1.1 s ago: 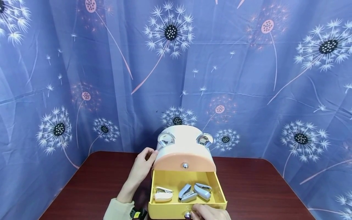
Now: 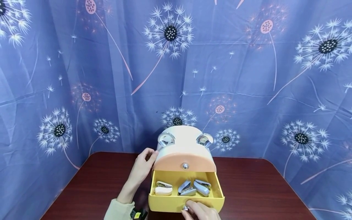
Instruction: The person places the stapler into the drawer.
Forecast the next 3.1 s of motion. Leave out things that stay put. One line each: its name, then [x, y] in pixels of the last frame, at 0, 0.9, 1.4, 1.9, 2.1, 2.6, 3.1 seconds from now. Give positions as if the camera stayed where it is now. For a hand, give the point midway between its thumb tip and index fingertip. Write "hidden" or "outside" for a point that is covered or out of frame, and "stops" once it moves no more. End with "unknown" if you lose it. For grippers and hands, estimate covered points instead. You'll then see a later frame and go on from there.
yellow drawer with silver knob: [186, 194] [184, 186] [184, 183] [184, 180] stops
right hand: [185, 210] [183, 194] [183, 188] [184, 185] stops

